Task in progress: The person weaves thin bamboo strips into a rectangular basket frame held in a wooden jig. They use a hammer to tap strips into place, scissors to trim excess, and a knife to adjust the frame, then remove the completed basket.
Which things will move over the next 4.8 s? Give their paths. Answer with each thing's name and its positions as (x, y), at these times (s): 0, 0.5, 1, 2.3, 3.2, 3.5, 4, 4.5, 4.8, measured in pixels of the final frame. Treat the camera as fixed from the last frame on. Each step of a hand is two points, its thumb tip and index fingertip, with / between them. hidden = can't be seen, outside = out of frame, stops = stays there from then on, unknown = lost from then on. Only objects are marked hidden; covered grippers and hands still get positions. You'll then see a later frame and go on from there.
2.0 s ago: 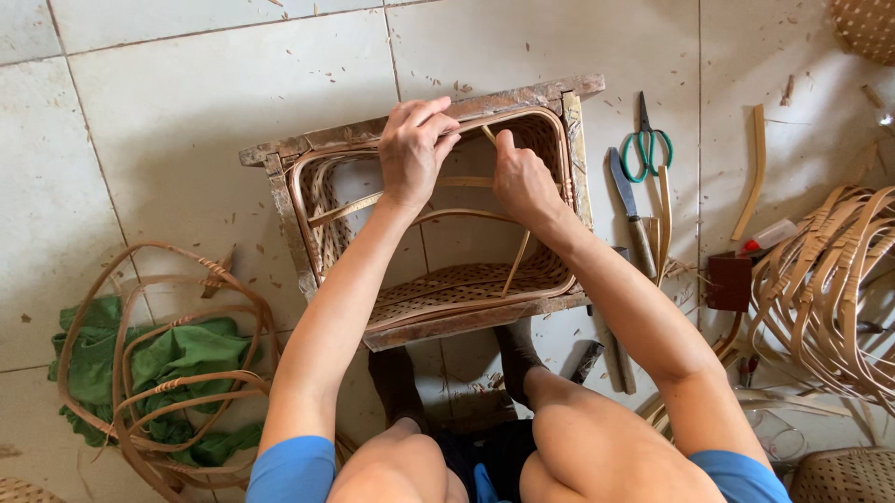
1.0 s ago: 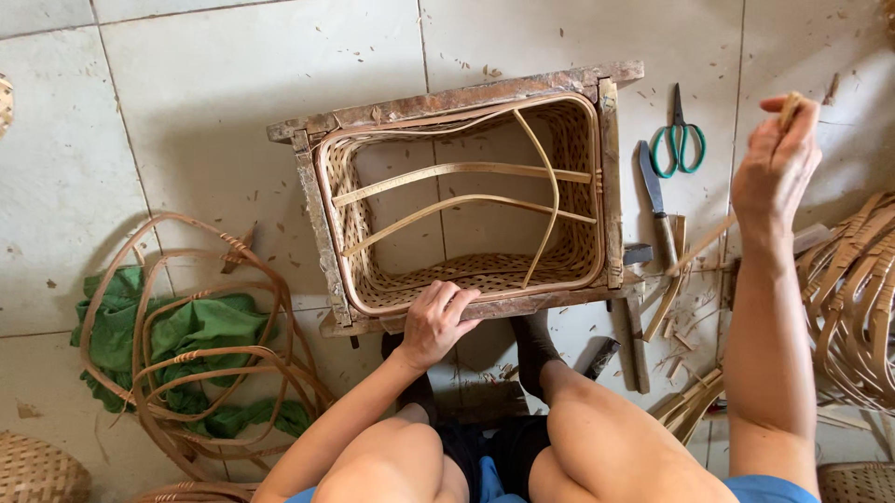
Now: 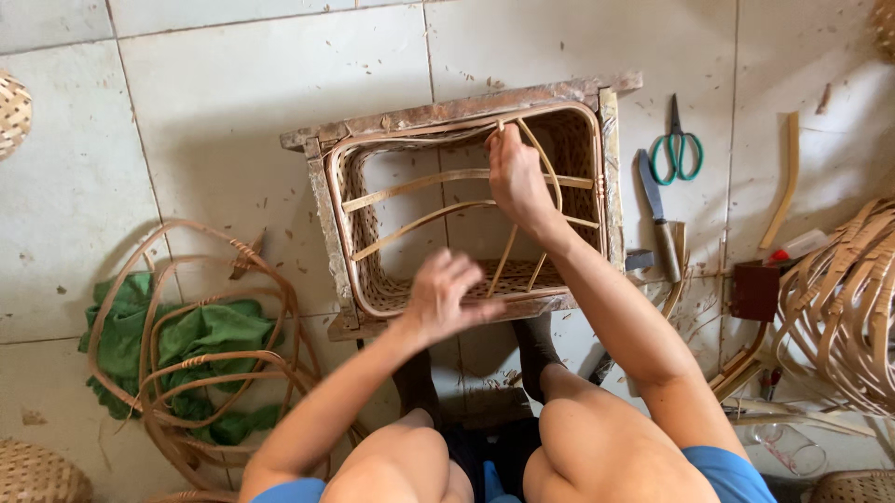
thin bamboo strip: (677, 279) (677, 279) (677, 279) (677, 279) (466, 244) (468, 241) (482, 233) stops
left hand: (496, 294)/(473, 265) (465, 134)/(465, 122) (465, 129)/(461, 124) (427, 164)/(428, 158) (458, 323)/(452, 294) (460, 324)/(451, 295) (442, 179)/(431, 158) (441, 125)/(439, 117) (438, 125)/(437, 121)
right hand: (500, 138)/(496, 147) (499, 152)/(503, 150) (484, 156)/(488, 149) (682, 199)/(699, 194) (469, 122)/(463, 128) (469, 121)/(463, 129) (465, 138)/(471, 138) (469, 154)/(473, 140) (460, 153)/(464, 141)

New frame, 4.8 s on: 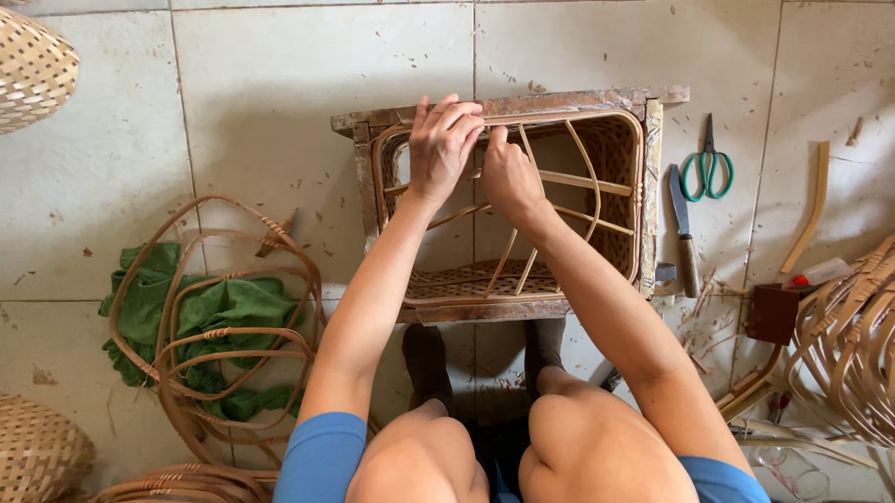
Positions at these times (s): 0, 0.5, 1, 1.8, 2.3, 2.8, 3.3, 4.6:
hammer with wooden handle: (666, 277) (666, 277) (666, 277) (666, 277) (666, 277) (666, 277) (666, 277) (694, 212)
thin bamboo strip: (818, 207) (818, 207) (824, 162) (471, 233) (489, 235) (485, 232) (483, 203) (483, 203)
left hand: (478, 126)/(478, 123) (428, 148)/(431, 142) (430, 143)/(427, 141) (450, 126)/(444, 122) (448, 124)/(446, 121) (445, 126)/(445, 122) (431, 141)/(451, 129) (402, 261)/(379, 227)
right hand: (496, 156)/(501, 145) (746, 195)/(758, 174) (856, 202)/(854, 199) (466, 120)/(461, 127) (469, 151)/(476, 151) (465, 153)/(469, 147) (512, 195)/(504, 163) (668, 242)/(672, 228)

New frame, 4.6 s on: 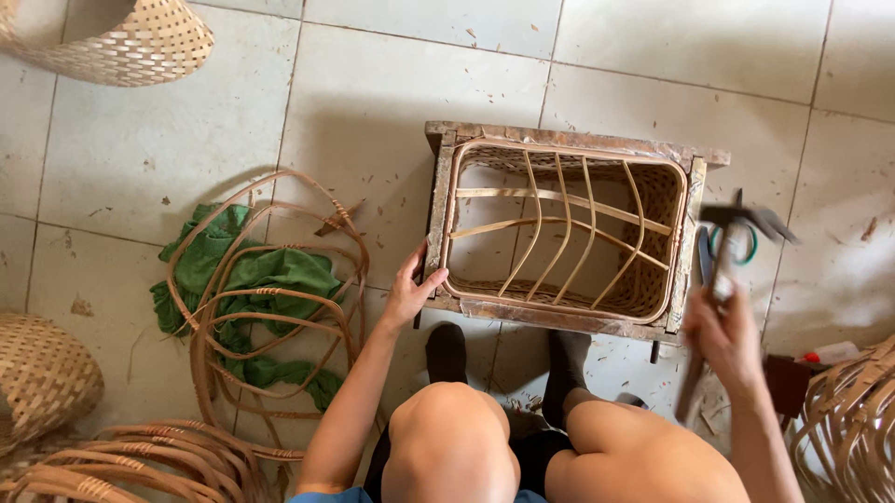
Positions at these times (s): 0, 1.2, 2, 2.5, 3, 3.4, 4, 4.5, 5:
wooden jig with woven basket: (566, 231) (566, 231) (564, 236) (562, 238) (561, 228) (558, 223) outside outside outside
hammer with wooden handle: (722, 272) (483, 297) (595, 361) (706, 347) (751, 326) (693, 356) (652, 339) (616, 304) (871, 67)
left hand: (445, 272)/(428, 240) (411, 252)/(429, 243) (469, 321)/(504, 307) (479, 325)/(504, 312) (661, 336)/(695, 321) (658, 323)/(676, 324) (444, 101)/(487, 106) (410, 96)/(419, 56) (505, 171)/(512, 113)
right hand: (693, 298)/(698, 288) (524, 321)/(500, 282) (626, 407)/(626, 366) (689, 384)/(714, 356) (716, 357)/(732, 346) (669, 370)/(693, 362) (630, 355)/(659, 344) (614, 358)/(617, 355) (810, 153)/(795, 173)

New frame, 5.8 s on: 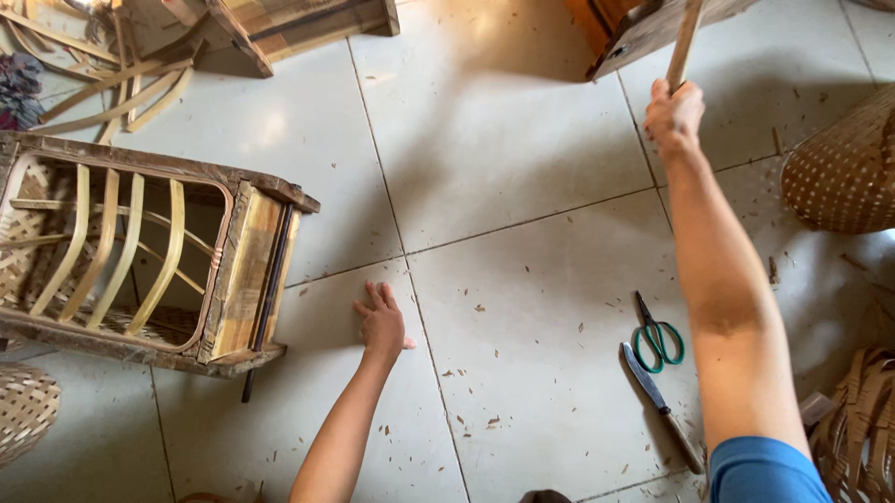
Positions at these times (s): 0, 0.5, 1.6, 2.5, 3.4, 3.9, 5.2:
wooden jig with woven basket: (650, 28) (675, 61) (562, 172) (502, 268) (512, 344) (517, 359) (490, 350)
hammer with wooden handle: (685, 42) (685, 139) (719, 439) (715, 451) (706, 401) stops
bunch of bamboo strips: hidden hidden (515, 331) (515, 331) (515, 331) (515, 331) (486, 349)
left hand: (419, 349)/(382, 278) (420, 335)/(387, 265) (545, 216)/(537, 190) (448, 368)/(457, 356) (517, 422)/(523, 394) (546, 458)/(538, 427) (542, 465)/(530, 430)
right hand: (656, 67)/(651, 93) (642, 212)/(651, 227) (663, 489)/(660, 496) (653, 463)/(651, 464) outside outside (428, 398)/(454, 379)

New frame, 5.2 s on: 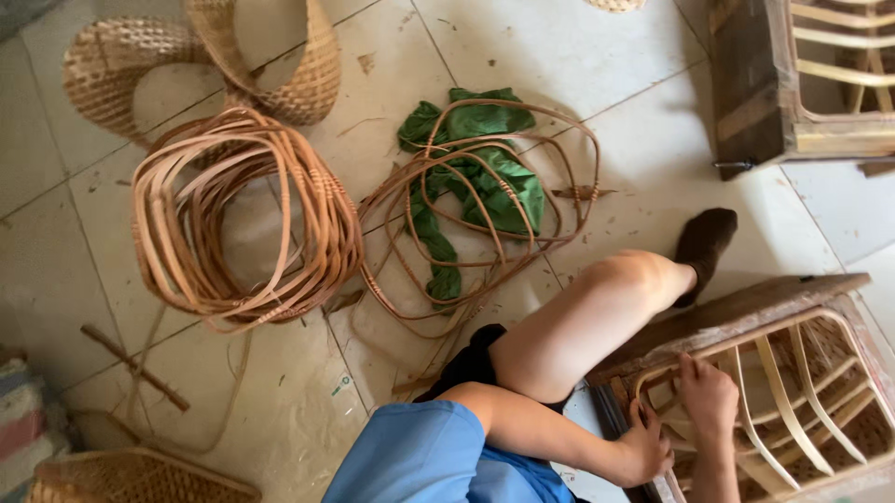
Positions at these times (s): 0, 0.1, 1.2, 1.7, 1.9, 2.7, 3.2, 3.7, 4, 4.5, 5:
wooden jig with woven basket: (762, 405) (757, 433) (736, 454) (726, 455) (722, 450) (721, 455) (719, 456) (723, 461) (725, 467) (728, 463) (723, 459)
bunch of bamboo strips: (776, 405) (801, 436) (813, 476) (837, 463) outside outside outside outside outside outside outside
left hand: (654, 465)/(675, 449) (647, 472)/(655, 462) (690, 373)/(702, 333) (673, 373)/(683, 340) (673, 372)/(683, 340) (662, 374)/(673, 338) (662, 376)/(671, 342) (663, 378)/(676, 344) (659, 381)/(673, 347) stops
right hand: (685, 351)/(699, 370) (715, 368)/(728, 364) (708, 357)/(702, 354) (724, 340)/(729, 351) (773, 383)/(778, 387) (816, 441)/(817, 446) (810, 430)/(796, 454) (809, 436)/(806, 451) (800, 447)/(790, 458) (786, 475)/(779, 486) (776, 470)/(769, 491)

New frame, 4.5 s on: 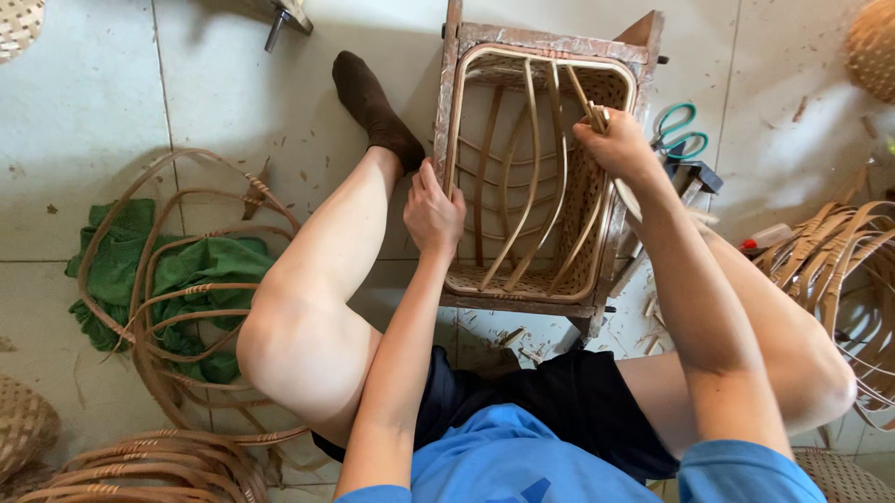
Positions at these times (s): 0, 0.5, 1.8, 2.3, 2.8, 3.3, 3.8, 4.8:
wooden jig with woven basket: (538, 175) (535, 176) (539, 175) (538, 170) (527, 177) (516, 183) (513, 163) (483, 187)
bunch of bamboo strips: (632, 193) (626, 189) (617, 158) (601, 145) (658, 149) (657, 144) (629, 147) (582, 189)
left hand: (453, 188)/(426, 160) (450, 188)/(423, 162) (453, 170)/(426, 143) (452, 154)/(419, 125) (452, 164)/(422, 138) (450, 172)/(419, 144) (431, 157)/(403, 129) (400, 194)/(375, 169)
right hand: (576, 126)/(583, 137) (569, 131)/(583, 149) (516, 82)/(520, 78) (502, 59)/(520, 59) (565, 38)/(567, 43) (549, 70)/(549, 54) (523, 70)/(538, 58) (500, 115)/(514, 113)

